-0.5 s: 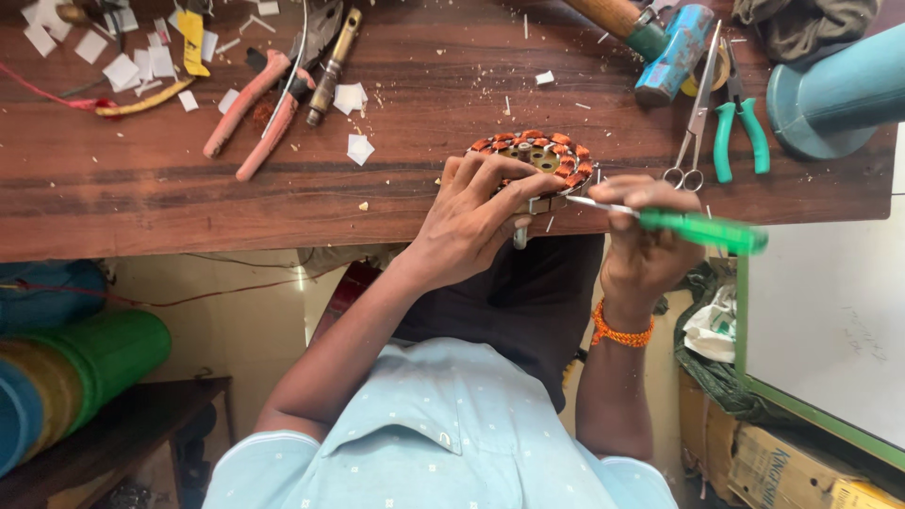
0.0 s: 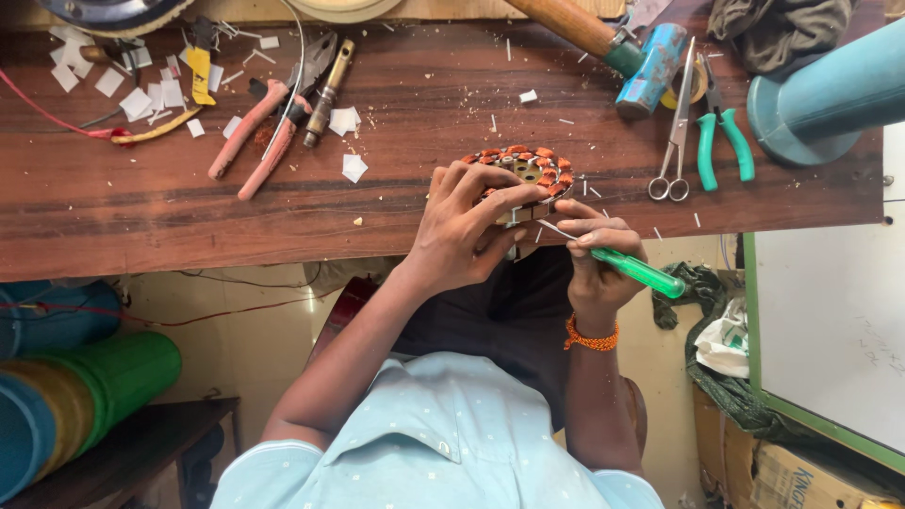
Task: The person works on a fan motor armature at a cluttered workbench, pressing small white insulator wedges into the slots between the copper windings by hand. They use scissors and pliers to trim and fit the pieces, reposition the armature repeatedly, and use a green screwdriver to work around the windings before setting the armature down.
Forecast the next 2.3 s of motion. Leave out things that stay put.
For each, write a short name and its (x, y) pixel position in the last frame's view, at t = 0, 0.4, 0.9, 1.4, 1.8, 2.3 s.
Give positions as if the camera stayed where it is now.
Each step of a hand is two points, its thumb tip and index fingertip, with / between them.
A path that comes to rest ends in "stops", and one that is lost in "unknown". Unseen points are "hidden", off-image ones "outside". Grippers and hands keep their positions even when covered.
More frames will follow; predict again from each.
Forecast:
copper-wound fan motor armature: (520, 181) (515, 182) (516, 181) (524, 183) (504, 188) (503, 151)
green-handled screwdriver: (614, 260) (600, 259) (597, 264) (674, 221) (684, 266) (608, 335)
left hand: (523, 232)/(538, 187) (524, 228)/(539, 187) (527, 229)/(535, 188) (536, 230)/(549, 185) (439, 255)/(537, 237) (484, 209)/(540, 116)
right hand: (570, 240)/(584, 237) (554, 233)/(568, 231) (554, 237)/(567, 235) (652, 205)/(652, 201) (654, 248)/(655, 242) (583, 340)/(613, 307)

